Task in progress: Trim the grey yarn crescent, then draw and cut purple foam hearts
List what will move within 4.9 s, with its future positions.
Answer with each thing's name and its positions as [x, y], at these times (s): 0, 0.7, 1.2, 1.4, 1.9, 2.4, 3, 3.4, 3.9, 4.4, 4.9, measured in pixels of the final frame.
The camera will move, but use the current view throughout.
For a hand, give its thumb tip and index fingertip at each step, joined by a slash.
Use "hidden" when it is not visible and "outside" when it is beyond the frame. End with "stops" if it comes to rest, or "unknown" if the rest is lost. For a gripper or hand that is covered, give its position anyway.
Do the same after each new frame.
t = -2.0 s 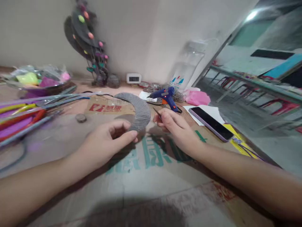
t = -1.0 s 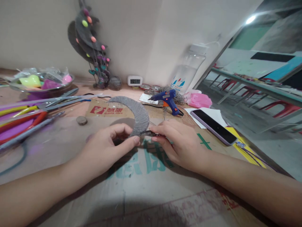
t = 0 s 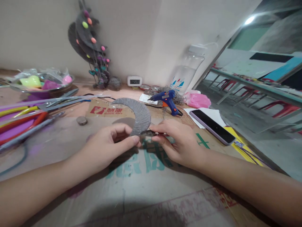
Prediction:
right hand: [153, 137]/[150, 133] [153, 137]/[149, 133] [153, 136]/[150, 136] [153, 137]/[150, 135] [151, 140]/[151, 135] [152, 138]/[153, 138] [152, 138]/[152, 139] [154, 139]/[155, 135] [151, 140]/[152, 138] stops

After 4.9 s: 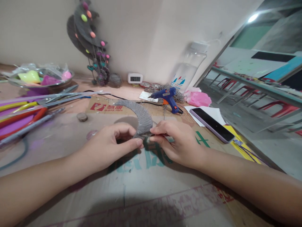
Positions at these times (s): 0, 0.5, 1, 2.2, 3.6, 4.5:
grey yarn-wrapped crescent: [144, 117] [146, 117] [146, 117] [149, 115] [152, 113] [153, 113]
small thread snips: [151, 135] [151, 136] [150, 137] [167, 124] [167, 118] [168, 115]
left hand: [143, 140]/[137, 148] [142, 142]/[138, 150] [144, 141]/[138, 150] [144, 139]/[139, 149] [140, 124]/[136, 144] [146, 145]/[142, 143]
right hand: [152, 135]/[153, 136] [150, 140]/[150, 136] [150, 137]/[150, 136] [155, 130]/[160, 120] [156, 118]/[165, 131] [157, 116]/[166, 130]

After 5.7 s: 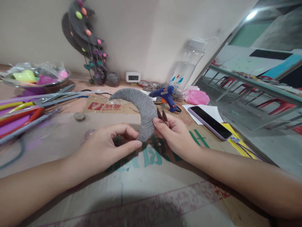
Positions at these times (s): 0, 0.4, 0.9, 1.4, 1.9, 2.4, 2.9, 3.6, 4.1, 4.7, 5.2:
grey yarn-wrapped crescent: [148, 110] [146, 114] [145, 113] [145, 114] [141, 113] [142, 110] [140, 112] [141, 111] [142, 111] stops
small thread snips: [163, 119] [159, 118] [158, 117] [158, 117] [161, 116] [150, 130] stops
left hand: [140, 142]/[132, 144] [140, 141]/[133, 144] [140, 141]/[131, 143] [140, 140]/[133, 142] [136, 131]/[128, 136] [136, 134]/[129, 138] [137, 136]/[128, 139] [136, 135]/[129, 138] stops
right hand: [151, 117]/[160, 130] [148, 118]/[157, 131] [147, 117]/[157, 131] [147, 118]/[156, 130] [161, 118]/[156, 117] [150, 135]/[147, 129] stops

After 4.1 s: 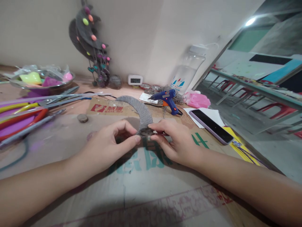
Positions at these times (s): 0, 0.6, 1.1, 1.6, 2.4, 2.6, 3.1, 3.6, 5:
grey yarn-wrapped crescent: [145, 113] [145, 113] [146, 114] [152, 111] [149, 113] [147, 116] stops
small thread snips: [151, 132] [150, 134] [151, 132] [168, 123] [166, 126] [165, 128] [164, 131] stops
left hand: [139, 137]/[132, 141] [139, 138]/[132, 142] [139, 137]/[133, 140] [142, 138]/[137, 139] [141, 132]/[136, 145] [141, 138]/[134, 147] [141, 140]/[133, 147] [139, 145]/[135, 147] [142, 140]/[130, 151]
right hand: [152, 136]/[148, 131] [151, 136]/[147, 131] [153, 135]/[148, 131] [153, 123]/[158, 132] [150, 127]/[161, 137] [149, 128]/[158, 138] [147, 132]/[162, 142] [145, 135]/[151, 141] [146, 132]/[162, 145]

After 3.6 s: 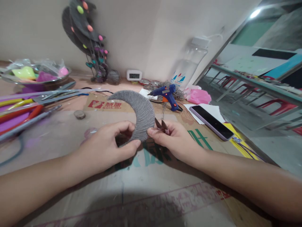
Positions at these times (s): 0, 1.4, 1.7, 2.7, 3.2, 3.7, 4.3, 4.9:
grey yarn-wrapped crescent: [145, 113] [146, 113] [143, 115] [144, 111] [139, 113] stops
small thread snips: [162, 127] [163, 128] [162, 130] [156, 124] [152, 128] [150, 131] stops
left hand: [138, 141]/[134, 143] [141, 137]/[129, 147] [140, 142]/[136, 144] [139, 134]/[140, 127] [138, 132]/[139, 122] [138, 134]/[141, 125] stops
right hand: [144, 131]/[150, 137] [145, 129]/[162, 141] [143, 133]/[154, 142] [147, 126]/[151, 134] [155, 132]/[150, 126] [152, 133]/[150, 127] [152, 133]/[150, 128] [150, 135]/[150, 130]

